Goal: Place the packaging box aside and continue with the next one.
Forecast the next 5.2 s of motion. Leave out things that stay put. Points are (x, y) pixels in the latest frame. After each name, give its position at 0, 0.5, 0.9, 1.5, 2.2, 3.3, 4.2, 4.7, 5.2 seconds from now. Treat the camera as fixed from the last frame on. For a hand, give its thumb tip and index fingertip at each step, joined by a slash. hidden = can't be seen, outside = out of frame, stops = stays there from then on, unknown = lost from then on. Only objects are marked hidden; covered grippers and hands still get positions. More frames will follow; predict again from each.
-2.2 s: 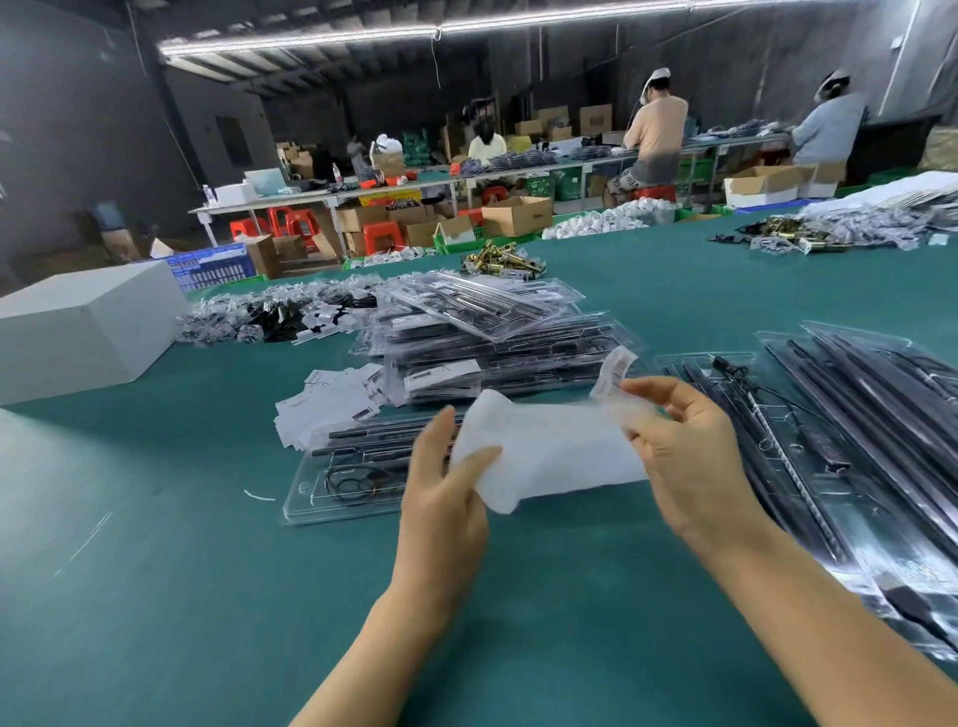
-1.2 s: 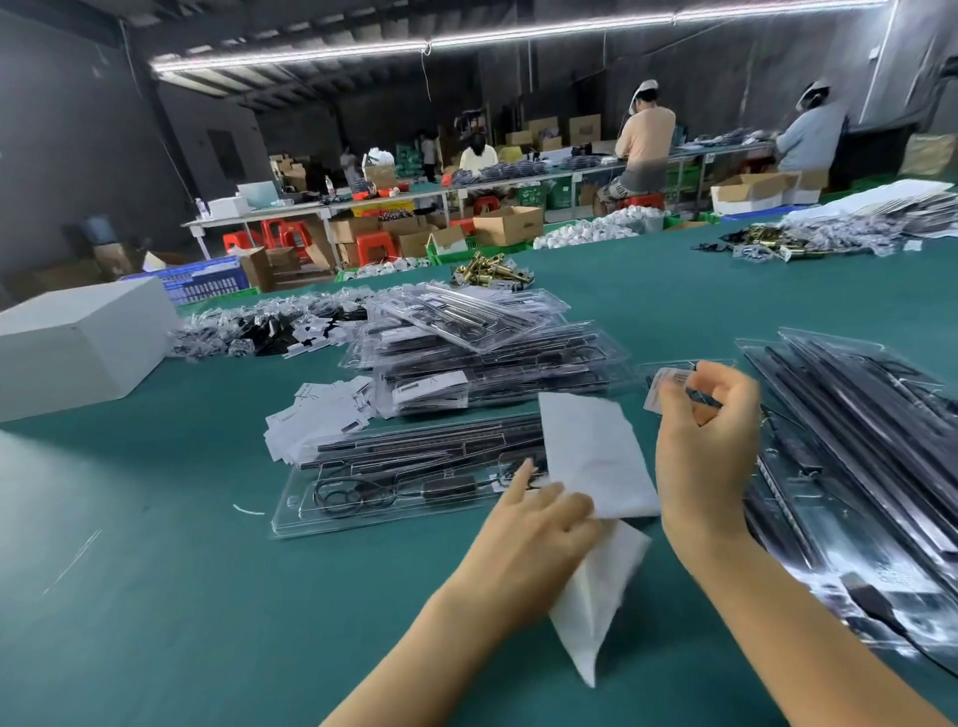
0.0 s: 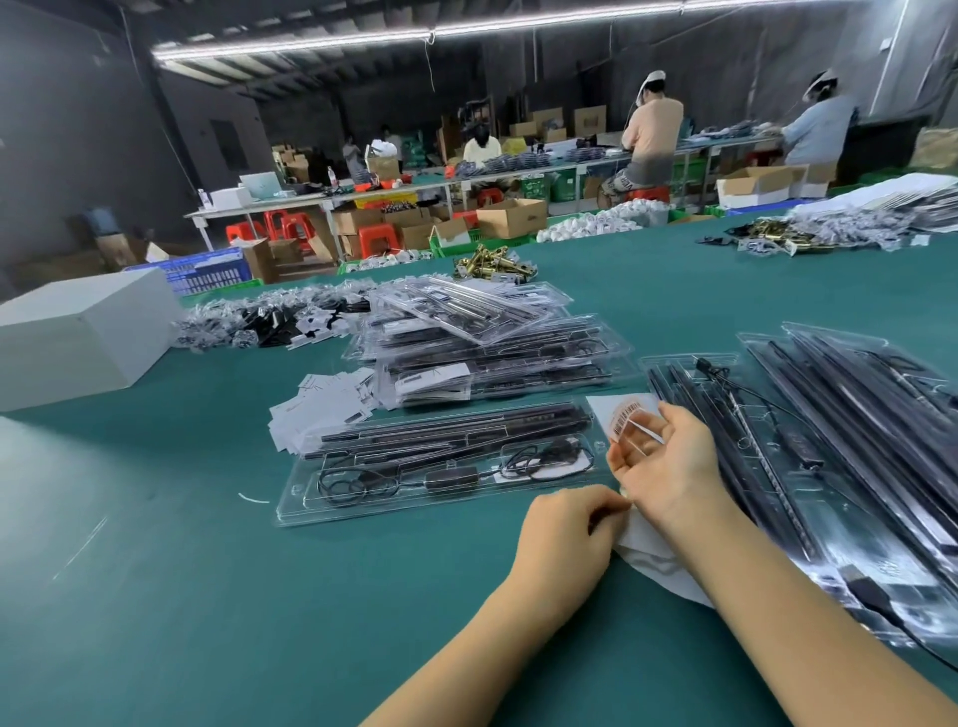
white label backing sheet: (647, 532) (616, 498) stops
small barcode sticker: (626, 417) (567, 391) (581, 386) (475, 472) (478, 394) (399, 486) (399, 498) stops
clear blister pack with black lamp and white card: (446, 460) (435, 460) (456, 457) (456, 457) (471, 470) (490, 460) stops
left hand: (614, 509)/(632, 497) (352, 452)/(353, 433) (293, 486)/(305, 512) (466, 482)/(459, 465) (345, 466)/(357, 459) (373, 482)/(379, 497) (374, 490)/(375, 506) stops
right hand: (647, 407)/(627, 411) (560, 411)/(564, 397) (574, 397)/(571, 383) (459, 482)/(455, 441) (483, 399)/(488, 371) (407, 472)/(412, 460) (409, 480)/(413, 491) (415, 481)/(423, 499) (412, 483)/(420, 491)

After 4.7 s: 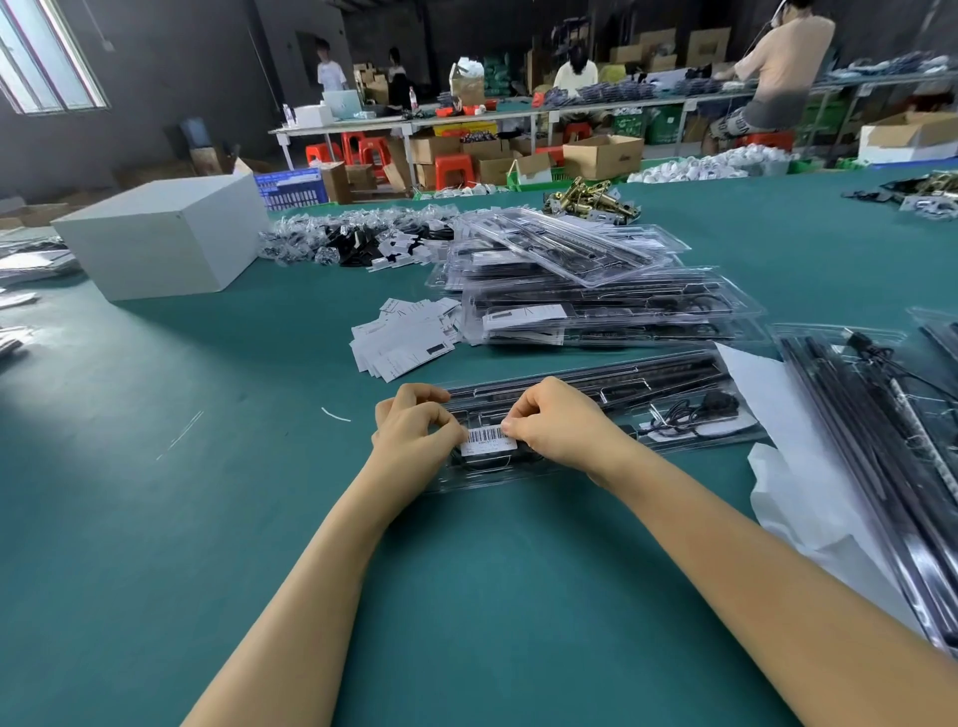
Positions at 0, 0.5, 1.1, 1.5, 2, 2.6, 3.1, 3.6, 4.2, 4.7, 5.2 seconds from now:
small barcode sticker: (486, 439) (488, 441) (485, 443) (477, 445) (485, 437) (478, 411) (680, 336) hidden hidden hidden hidden
clear blister pack with black lamp and white card: (591, 414) (591, 414) (591, 414) (591, 414) (585, 413) (589, 398) (806, 64) (645, 305) (530, 234) (564, 202) (552, 240)
left hand: (458, 427)/(458, 445) (461, 432)/(457, 445) (458, 411)/(447, 413) (437, 411)/(434, 407) (386, 399)/(381, 386) (375, 382)/(401, 368) (487, 375)/(493, 385) (474, 382)/(489, 390) (381, 304)/(393, 302) (446, 229)/(450, 246) (442, 296)/(434, 296)
right hand: (503, 424)/(510, 444) (500, 425)/(509, 435) (498, 411)/(518, 401) (490, 420)/(520, 410) (481, 429)/(506, 416) (529, 445)/(496, 395) (775, 92)/(787, 74) (758, 267)/(747, 273) (702, 379)/(673, 389) (683, 394)/(667, 390) (684, 397)/(668, 390)

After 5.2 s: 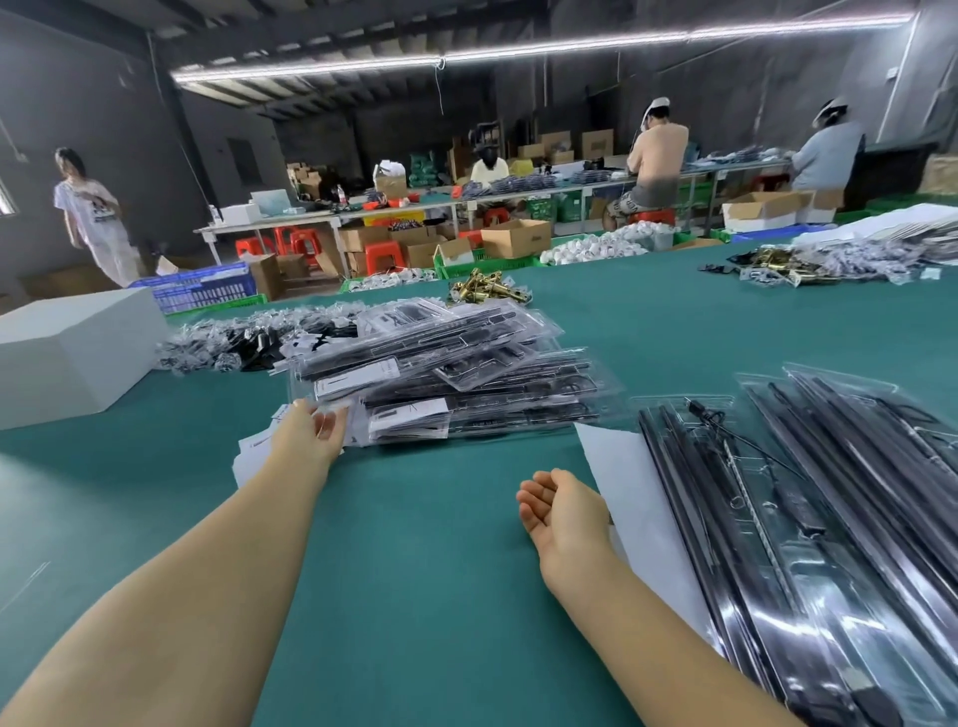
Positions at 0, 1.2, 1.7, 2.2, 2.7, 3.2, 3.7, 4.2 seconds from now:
clear blister pack with black lamp: (886, 465) (954, 514) (881, 516) (869, 422) (738, 154) (407, 388) (416, 426) (418, 367)
black bundled USB cable: hidden hidden hidden hidden hidden (612, 404) (588, 436) (613, 377)
left hand: (323, 406)/(310, 409) (434, 543)/(440, 529) (429, 534)/(441, 536) (424, 531)/(439, 539) (419, 529)/(436, 537) (161, 470)/(308, 464) (289, 496)/(299, 484) (264, 488)/(277, 479)
right hand: (550, 484)/(532, 480) (797, 458)/(876, 403) (772, 479)/(762, 459) (833, 403)/(814, 407) (797, 142)/(723, 138) (462, 398)/(431, 418) (473, 449)/(411, 421) (542, 512)/(566, 505)

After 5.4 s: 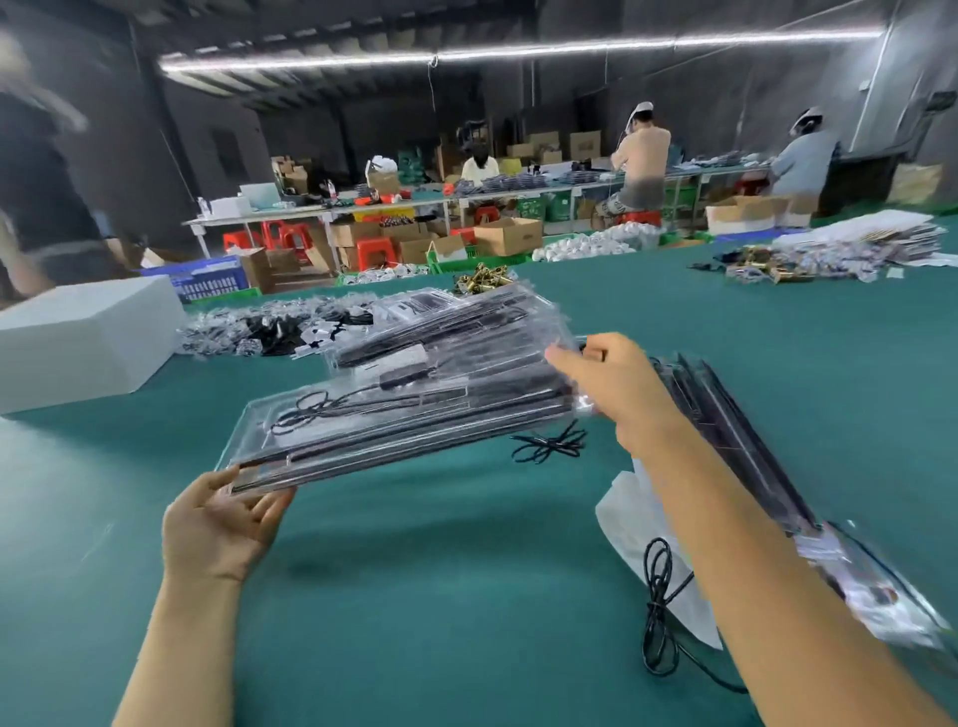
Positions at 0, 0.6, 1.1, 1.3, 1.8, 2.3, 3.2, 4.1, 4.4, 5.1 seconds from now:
clear blister pack with black lamp: (412, 412) (381, 423) (378, 489) (394, 500) (468, 417) (457, 442) (462, 468) stops
black bundled USB cable: (549, 444) (535, 480) (523, 511) (518, 515) (531, 500) (587, 522) (547, 511) (453, 456) (462, 451) (449, 451)
left hand: (243, 467)/(267, 447) (403, 441)/(391, 444) (349, 468)/(349, 463) (384, 482)/(388, 473) (361, 462)/(395, 453) (317, 447)/(346, 455) (566, 529)/(565, 497) (439, 449)/(454, 468) (451, 452)/(465, 448) (427, 452)/(440, 470)
right hand: (545, 345)/(561, 356) (496, 414)/(511, 418) (483, 407)/(472, 434) (454, 439)/(456, 472) (522, 405)/(535, 443) (572, 395)/(551, 402) (557, 369)/(550, 344) (476, 450)/(476, 455) (475, 444)/(472, 452) (493, 425)/(494, 435)

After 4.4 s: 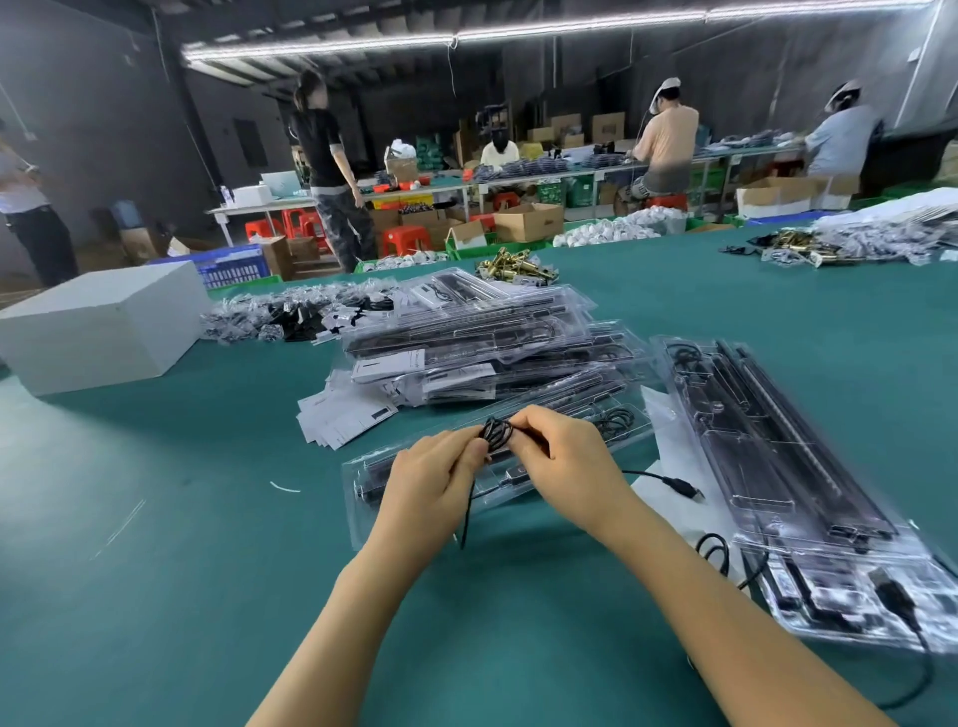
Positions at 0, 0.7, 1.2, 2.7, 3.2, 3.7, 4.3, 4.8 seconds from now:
black bundled USB cable: (491, 438) (477, 438) (482, 441) (455, 439) (433, 448) (402, 456) (435, 455) (467, 468)
left hand: (480, 438)/(493, 434) (455, 438)/(468, 457) (477, 440)/(495, 467) (466, 439)/(461, 473) (425, 436)/(434, 471) (385, 423)/(407, 425) (435, 430)/(450, 428) (468, 447)/(477, 457)
right hand: (505, 430)/(501, 439) (524, 411)/(524, 422) (516, 398)/(510, 397) (503, 528)/(494, 473) (486, 531)/(461, 458) (431, 494)/(425, 499) (482, 481)/(483, 472) (482, 460)/(490, 444)

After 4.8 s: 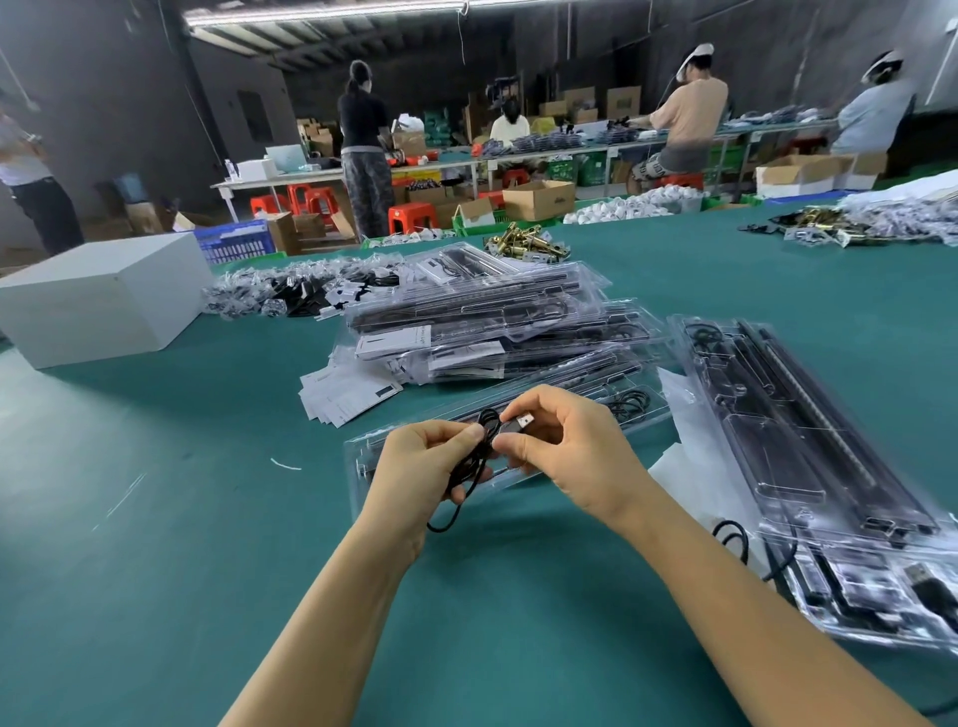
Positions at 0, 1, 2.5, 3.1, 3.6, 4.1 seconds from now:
black bundled USB cable: (476, 450) (485, 463) (467, 484) (493, 433) (501, 420) (490, 427)
left hand: (478, 427)/(487, 438) (502, 437)/(497, 448) (489, 454)/(481, 456) (451, 402)/(463, 409) (472, 416)/(482, 426) (463, 419)/(473, 421)
right hand: (493, 441)/(501, 424) (505, 440)/(505, 411) (510, 475)/(487, 447) (539, 430)/(524, 425) (518, 428)/(505, 457) (490, 435)/(465, 448)

